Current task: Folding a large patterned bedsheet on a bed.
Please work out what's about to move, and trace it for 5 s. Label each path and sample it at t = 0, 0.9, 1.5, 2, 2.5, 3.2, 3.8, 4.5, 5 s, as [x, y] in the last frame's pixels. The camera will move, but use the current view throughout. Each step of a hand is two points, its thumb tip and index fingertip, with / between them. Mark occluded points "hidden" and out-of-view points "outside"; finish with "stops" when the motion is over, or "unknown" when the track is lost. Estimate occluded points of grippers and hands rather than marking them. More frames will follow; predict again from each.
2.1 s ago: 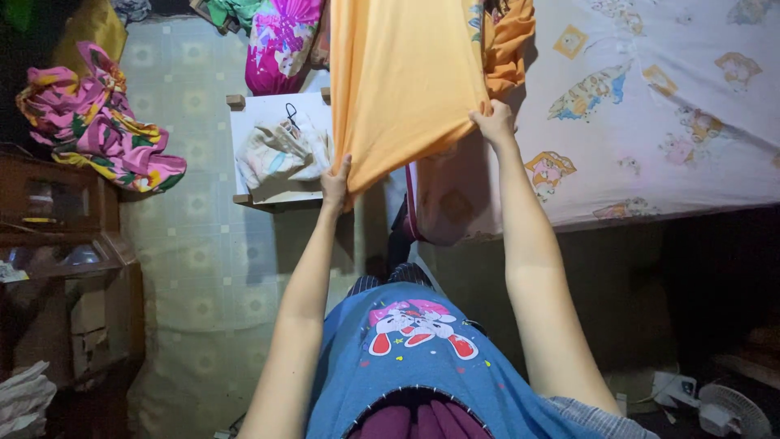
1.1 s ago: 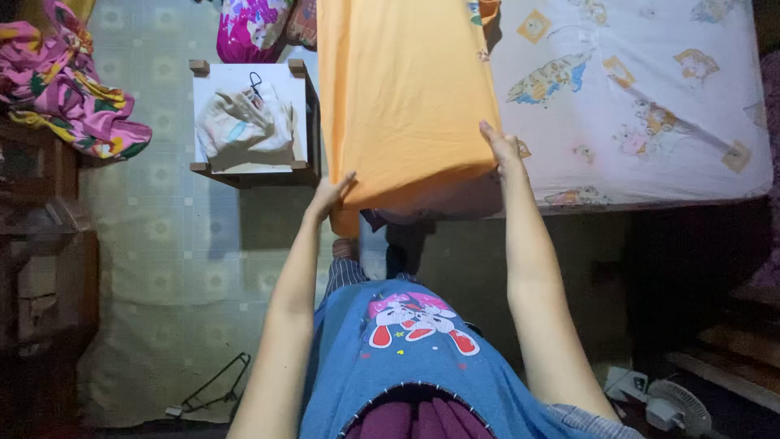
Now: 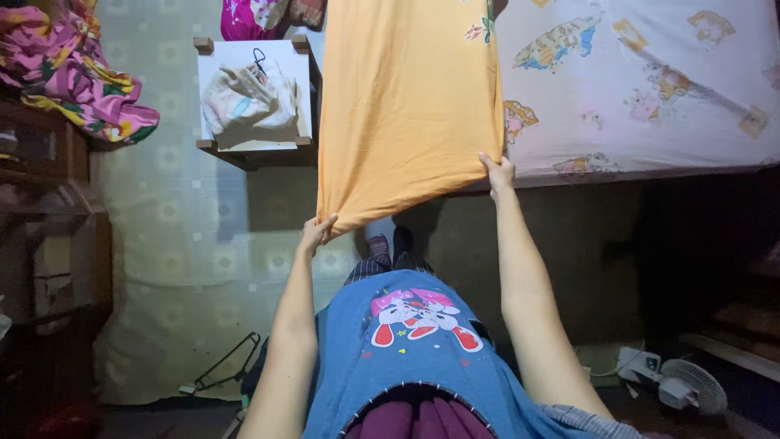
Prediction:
orange floral bedsheet: [409, 104] [417, 68] [417, 68] [405, 51] [443, 41] [446, 35] [454, 25] [450, 25] [439, 28]
left hand: [336, 214]/[331, 225] [363, 152]/[360, 158] [427, 42]/[422, 45] [459, 35]/[446, 36] [385, 31]/[385, 36] [467, 55]/[458, 42] [445, 76]/[441, 81] [396, 59]/[391, 52] [453, 69]/[448, 38]
right hand: [479, 152]/[484, 155] [495, 142]/[500, 143] [521, 36]/[522, 38] [484, 8]/[483, 22] outside [536, 31]/[550, 12] [548, 50]/[546, 49] [608, 42]/[616, 30] [589, 24]/outside

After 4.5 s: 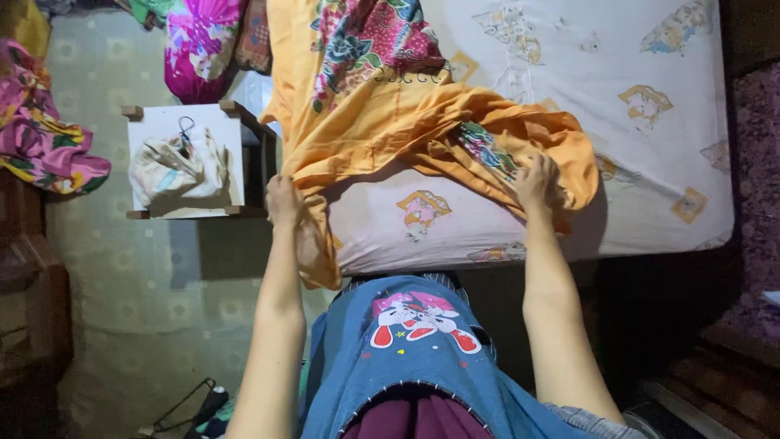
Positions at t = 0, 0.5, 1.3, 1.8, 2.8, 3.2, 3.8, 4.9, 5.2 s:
orange floral bedsheet: [384, 110] [377, 107] [436, 75] [425, 114] [448, 134] [478, 137] [475, 151] [465, 161] [466, 155]
left hand: [296, 188]/[290, 180] [369, 182]/[360, 153] [344, 118]/[347, 111] [394, 211]/[392, 190] [453, 235]/[447, 214] [364, 230]/[337, 211] [300, 248]/[302, 244] [318, 255]/[303, 243] [318, 256]/[314, 247]
right hand: [522, 169]/[530, 158] [506, 144]/[523, 109] [699, 14]/[701, 1] [573, 171]/[589, 135] [568, 210]/[569, 200] [491, 234]/[499, 213] [499, 241]/[516, 225] [462, 244]/[468, 225] [472, 241]/[473, 228]

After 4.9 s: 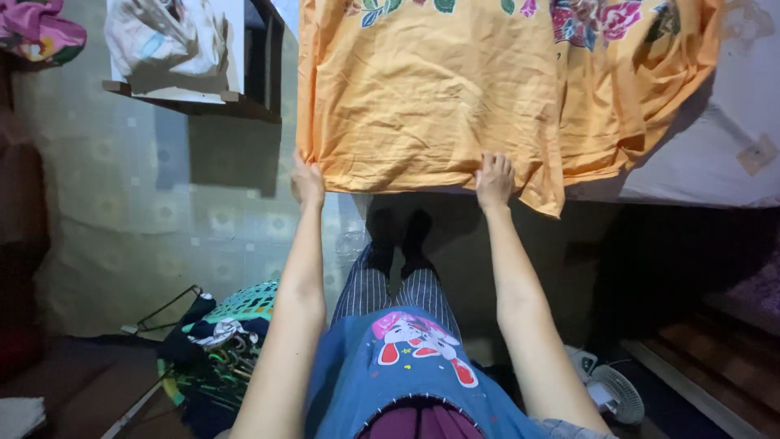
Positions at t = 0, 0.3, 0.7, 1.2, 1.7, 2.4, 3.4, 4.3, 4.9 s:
orange floral bedsheet: [487, 88] [488, 81] [494, 72] [471, 64] [484, 66] [493, 70] [468, 75] [511, 65] [524, 28]
left hand: [315, 164]/[300, 148] [315, 165]/[311, 155] [312, 138]/[302, 136] [268, 143]/[263, 129] [308, 159]/[298, 155] [312, 155]/[298, 140] [449, 163]/[440, 160] [462, 136]/[457, 123] [583, 70]/[579, 56]
right hand: [475, 172]/[485, 151] [485, 171]/[489, 157] [500, 165]/[505, 164] [505, 166]/[511, 158] [526, 165]/[533, 166] [498, 158]/[511, 153] [610, 137]/[606, 136] [693, 111]/[714, 98] [695, 31]/[709, 13]

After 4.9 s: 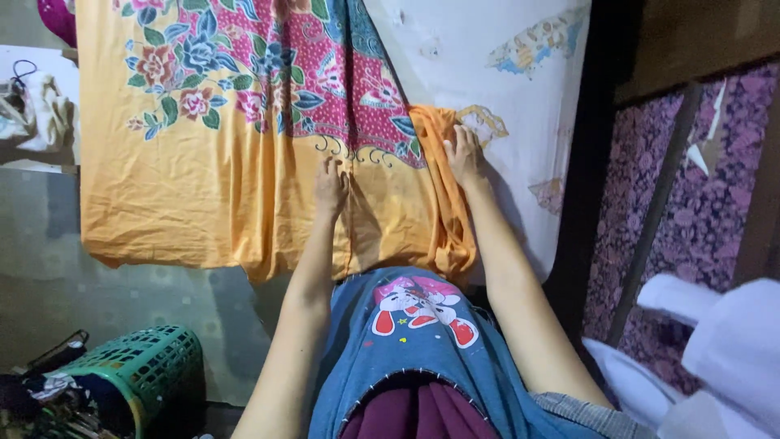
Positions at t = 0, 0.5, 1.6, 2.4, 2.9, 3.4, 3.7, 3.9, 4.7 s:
orange floral bedsheet: [268, 140] [263, 128] [291, 147] [300, 139] [298, 139] [277, 145] [299, 137] [307, 125] [292, 130]
left hand: [344, 173]/[338, 160] [361, 159]/[345, 150] [339, 169]/[324, 149] [331, 185]/[339, 166] [358, 158]/[344, 137] [349, 166]/[346, 154] [322, 159]/[316, 144] [315, 160]/[308, 143] [362, 136]/[351, 112]
right hand: [445, 141]/[455, 125] [415, 145]/[418, 145] [474, 143]/[490, 125] [541, 167]/[542, 170] [483, 127]/[498, 121] [429, 169]/[430, 168] [470, 121]/[479, 119] [513, 98]/[521, 103] [479, 118]/[491, 109]

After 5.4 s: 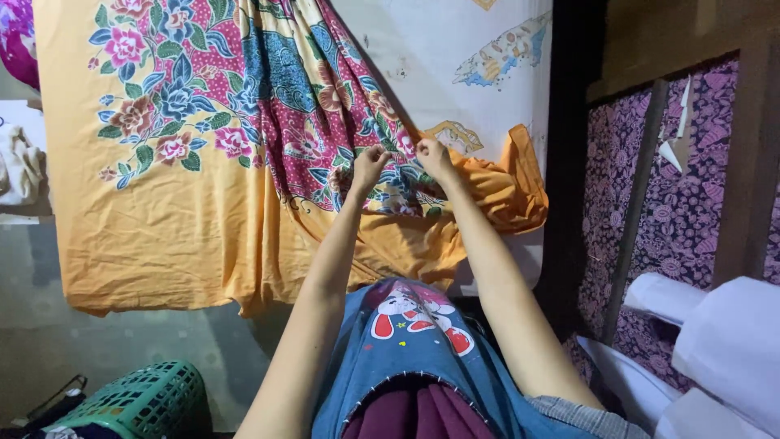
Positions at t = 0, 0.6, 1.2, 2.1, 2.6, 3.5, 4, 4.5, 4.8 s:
orange floral bedsheet: [262, 165] [275, 166] [254, 173] [256, 167] [258, 163] [261, 166] [262, 181] [258, 183] [253, 187]
left hand: [390, 153]/[387, 156] [341, 173]/[339, 168] [311, 178]/[305, 184] [293, 182]/[286, 183] [326, 179]/[315, 174] [398, 168]/[382, 144] [354, 185]/[361, 154] [391, 182]/[385, 176] [412, 188]/[407, 180]
right hand: [416, 150]/[416, 148] [479, 126]/[481, 130] [467, 129]/[460, 129] [508, 144]/[507, 139] [521, 174]/[520, 181] [514, 168]/[517, 161] [502, 168]/[506, 155] [509, 190]/[496, 168] [519, 209]/[518, 200]

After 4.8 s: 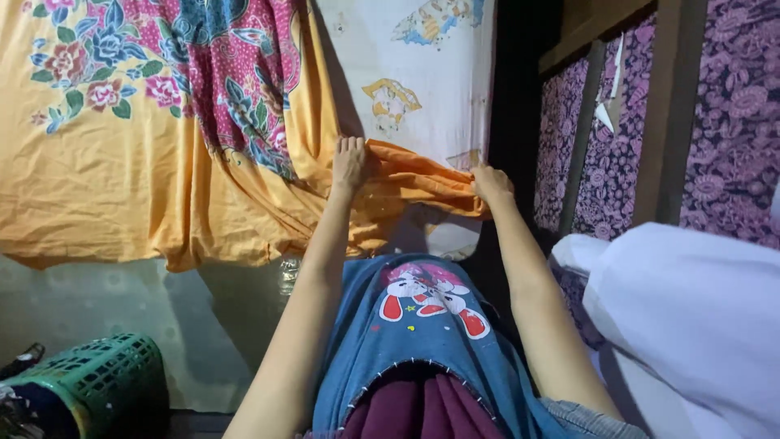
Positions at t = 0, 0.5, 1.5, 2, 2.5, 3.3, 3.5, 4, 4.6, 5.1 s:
orange floral bedsheet: [201, 140] [206, 146] [213, 149] [214, 136] [222, 120] [201, 129] [188, 121] [170, 104] [158, 92] [170, 84]
left hand: [363, 151]/[358, 143] [435, 204]/[428, 192] [382, 181]/[387, 157] [382, 160]/[380, 133] [394, 128]/[404, 104] [283, 131]/[260, 106] [262, 154]/[239, 122] [269, 101]/[261, 94] [275, 84]/[270, 77] [313, 66]/[320, 64]
right hand: [473, 180]/[473, 172] [493, 172]/[493, 163] [439, 202]/[444, 196] [455, 156]/[461, 160] [457, 144]/[462, 146] [425, 137]/[431, 140] [396, 147]/[404, 149] [361, 121]/[372, 127] [381, 119]/[388, 125] [386, 76]/[382, 91]

